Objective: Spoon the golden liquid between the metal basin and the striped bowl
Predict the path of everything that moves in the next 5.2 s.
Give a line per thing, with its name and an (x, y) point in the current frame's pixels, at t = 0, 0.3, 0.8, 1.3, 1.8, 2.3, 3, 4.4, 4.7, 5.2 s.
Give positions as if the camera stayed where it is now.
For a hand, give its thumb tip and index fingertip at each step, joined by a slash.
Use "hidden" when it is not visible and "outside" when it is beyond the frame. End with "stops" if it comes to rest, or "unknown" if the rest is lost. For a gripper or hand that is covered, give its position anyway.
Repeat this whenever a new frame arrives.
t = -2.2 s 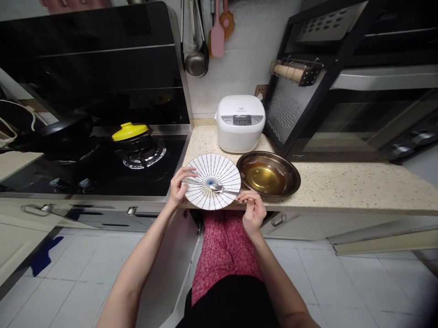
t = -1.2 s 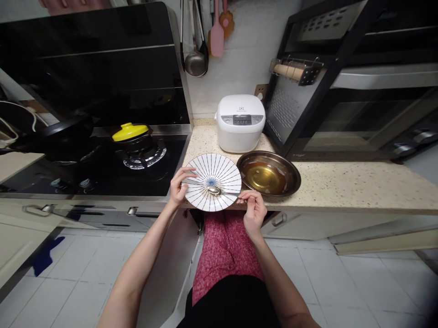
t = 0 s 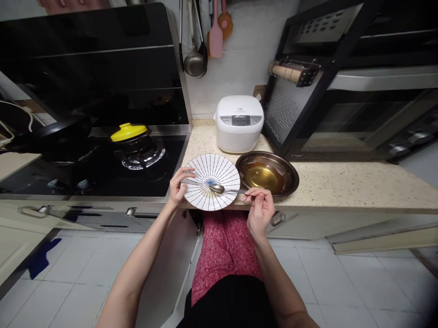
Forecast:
metal spoon: (228, 190) (235, 188) (248, 180) (264, 177) (253, 177) (256, 177) (226, 191) (222, 195) (221, 196) (226, 194)
right hand: (261, 192)/(253, 197) (269, 191)/(259, 196) (286, 185)/(276, 189) (300, 184)/(288, 186) (267, 188)/(258, 189) (269, 190)/(258, 189) (253, 203)/(242, 206) (249, 199)/(240, 205) (250, 199)/(241, 204) (257, 197)/(248, 202)

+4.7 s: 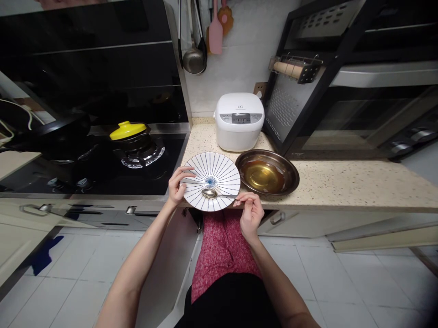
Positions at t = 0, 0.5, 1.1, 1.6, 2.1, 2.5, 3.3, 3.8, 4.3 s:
metal spoon: (221, 195) (226, 192) (237, 185) (259, 174) (258, 176) (253, 178) (228, 189) (225, 192) (222, 193)
right hand: (250, 197)/(241, 202) (257, 196)/(248, 201) (272, 190)/(262, 194) (298, 182)/(286, 184) (280, 184)/(269, 185) (262, 191)/(252, 191) (250, 201)/(240, 204) (250, 200)/(240, 203) (246, 201)/(237, 206)

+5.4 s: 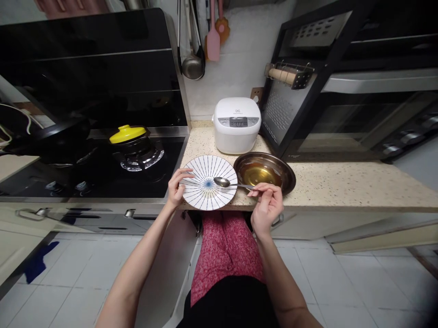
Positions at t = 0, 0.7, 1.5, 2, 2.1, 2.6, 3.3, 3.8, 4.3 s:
metal spoon: (235, 185) (259, 177) (258, 179) (230, 190) (228, 191) (224, 194) (219, 197) (219, 197) (238, 188)
right hand: (270, 188)/(260, 193) (285, 185)/(273, 187) (278, 194)/(268, 192) (253, 202)/(243, 204) (249, 202)/(239, 204) (247, 202)/(238, 207) (245, 198)/(238, 203) (250, 198)/(243, 203) (274, 192)/(266, 196)

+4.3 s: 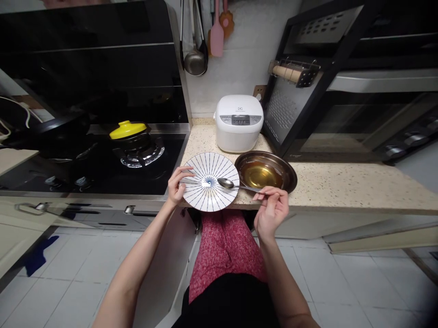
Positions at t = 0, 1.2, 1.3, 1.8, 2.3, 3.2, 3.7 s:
metal spoon: (239, 187) (255, 180) (253, 181) (256, 179) (232, 190) (222, 193) (218, 194)
right hand: (276, 191)/(267, 195) (276, 194)/(266, 193) (269, 195)/(260, 194) (271, 194)/(262, 193) (257, 202)/(247, 203) (248, 197)/(239, 201) (248, 194)/(240, 199)

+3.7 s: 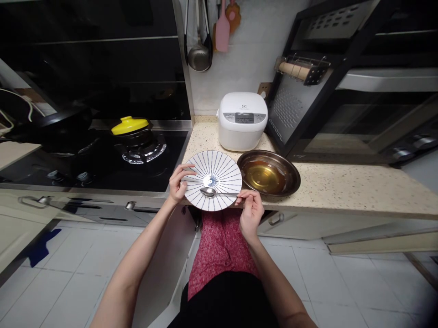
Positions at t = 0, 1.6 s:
metal spoon: (220, 193) (285, 184)
right hand: (250, 194)/(242, 198) (314, 187)/(301, 187)

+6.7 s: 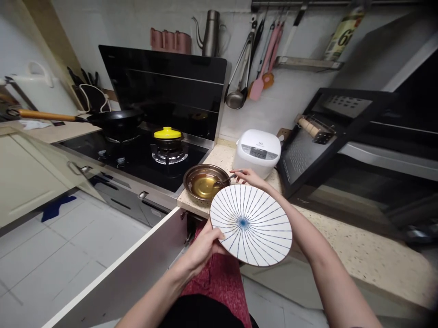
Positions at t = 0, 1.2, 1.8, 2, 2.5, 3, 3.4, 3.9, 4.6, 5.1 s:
metal spoon: hidden (223, 182) (224, 181) (224, 182) (224, 182) (226, 184) (224, 187) (222, 192) (218, 195) (217, 196)
white striped bowl: (250, 224) (259, 204) stops
left hand: (227, 236)/(229, 213) (250, 215)/(244, 196) (249, 213)/(244, 195) (249, 213)/(243, 195) (250, 212)/(241, 195) (197, 181)/(201, 184) (189, 166)/(195, 164) (189, 172)/(194, 165) (184, 178)/(187, 174) (191, 175)/(199, 172)

